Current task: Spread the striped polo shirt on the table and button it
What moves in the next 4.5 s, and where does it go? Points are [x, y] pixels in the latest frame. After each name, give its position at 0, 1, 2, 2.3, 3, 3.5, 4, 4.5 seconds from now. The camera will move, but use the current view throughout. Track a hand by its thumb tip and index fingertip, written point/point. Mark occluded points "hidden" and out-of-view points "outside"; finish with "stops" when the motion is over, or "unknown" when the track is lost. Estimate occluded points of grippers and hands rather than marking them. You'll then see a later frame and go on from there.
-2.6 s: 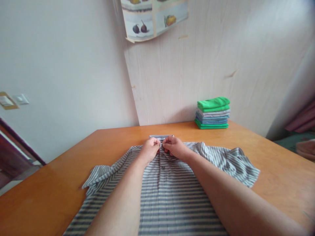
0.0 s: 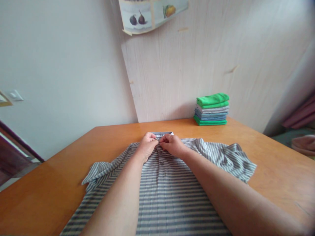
right hand: [162, 146]/[161, 145] [161, 144]/[162, 141] [161, 144]/[163, 142] [162, 144]/[162, 143] [162, 144]/[163, 140] [161, 143]/[162, 144] [161, 143]/[163, 145] [164, 139]/[166, 142]

